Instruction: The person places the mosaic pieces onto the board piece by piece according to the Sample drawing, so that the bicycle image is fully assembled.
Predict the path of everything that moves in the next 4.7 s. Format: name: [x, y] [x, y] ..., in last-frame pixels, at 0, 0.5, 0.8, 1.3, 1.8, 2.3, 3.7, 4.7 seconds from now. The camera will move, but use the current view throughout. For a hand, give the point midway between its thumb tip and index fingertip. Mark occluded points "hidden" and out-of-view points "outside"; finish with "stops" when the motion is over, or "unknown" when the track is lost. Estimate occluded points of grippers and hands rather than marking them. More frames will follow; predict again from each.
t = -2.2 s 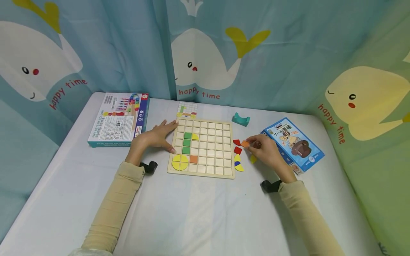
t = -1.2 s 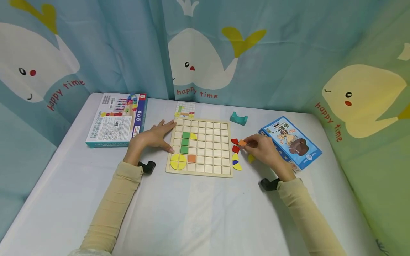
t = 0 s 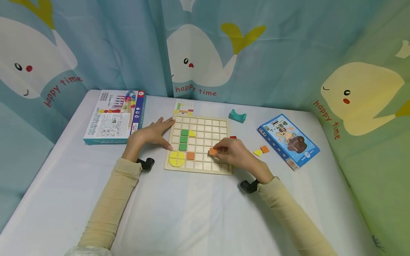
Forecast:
orange square tile: [213, 151] [204, 154] [200, 156] stops
right hand: [223, 153] [213, 156] [210, 157] [206, 158] [217, 155] [237, 152] [272, 150] [268, 152]

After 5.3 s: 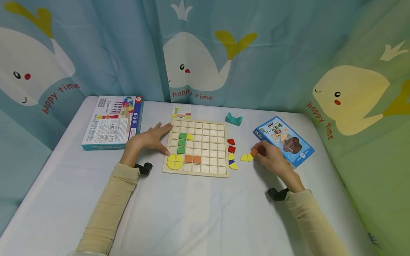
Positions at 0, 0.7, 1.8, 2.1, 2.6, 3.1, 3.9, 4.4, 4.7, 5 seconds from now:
orange square tile: [254, 152] [238, 153] [213, 158] [207, 160] stops
right hand: [262, 152] [247, 150] [223, 157] [217, 157] [214, 158] [213, 157] [212, 160] [224, 154] [235, 151] [241, 149]

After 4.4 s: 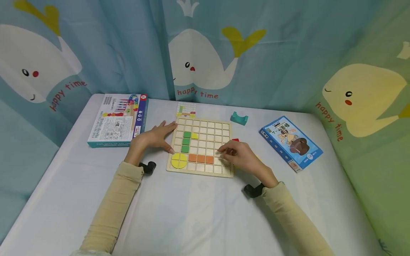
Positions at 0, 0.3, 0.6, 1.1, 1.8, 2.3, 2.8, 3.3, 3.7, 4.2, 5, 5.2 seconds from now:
red quarter-circle tile: [236, 140] [236, 140] [236, 140] [236, 140] [236, 142] [236, 143] [232, 143] [225, 147] [220, 147] [218, 153] stops
right hand: [228, 154] [240, 151] [246, 149] [247, 142] [246, 142] [245, 142] [240, 144] [232, 145] [229, 147] [227, 152] [228, 150] [230, 150]

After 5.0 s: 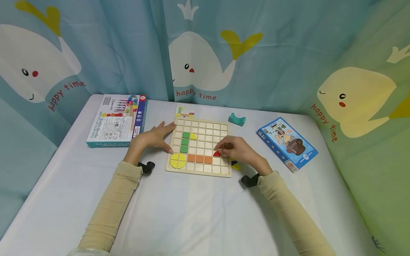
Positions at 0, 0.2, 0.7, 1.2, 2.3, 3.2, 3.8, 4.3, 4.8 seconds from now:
red square tile: hidden hidden hidden [234, 150] [235, 150] [228, 152] [224, 153] stops
right hand: [226, 151] [229, 150] [238, 150] [241, 151] [243, 147] [239, 151] [234, 154] [234, 155] [238, 153]

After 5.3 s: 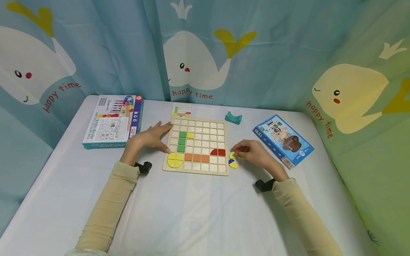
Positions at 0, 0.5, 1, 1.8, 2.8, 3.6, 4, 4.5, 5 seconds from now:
yellow quarter-circle tile: [232, 155] [233, 155] [233, 154] [228, 154] [214, 159] stops
right hand: [242, 153] [242, 155] [242, 154] [237, 152] [223, 158] [222, 158] [227, 157] [239, 161] [244, 165]

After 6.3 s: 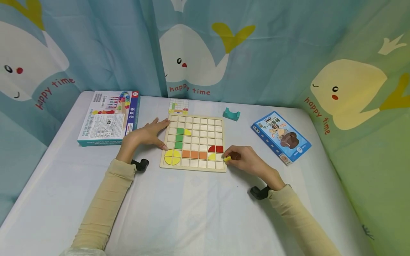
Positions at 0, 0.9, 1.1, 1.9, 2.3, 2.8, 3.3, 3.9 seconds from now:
yellow quarter-circle tile: [227, 159] [219, 157] stops
right hand: [233, 160] [226, 156] [226, 154] [233, 153] [247, 150] [250, 153] [249, 156] [248, 156]

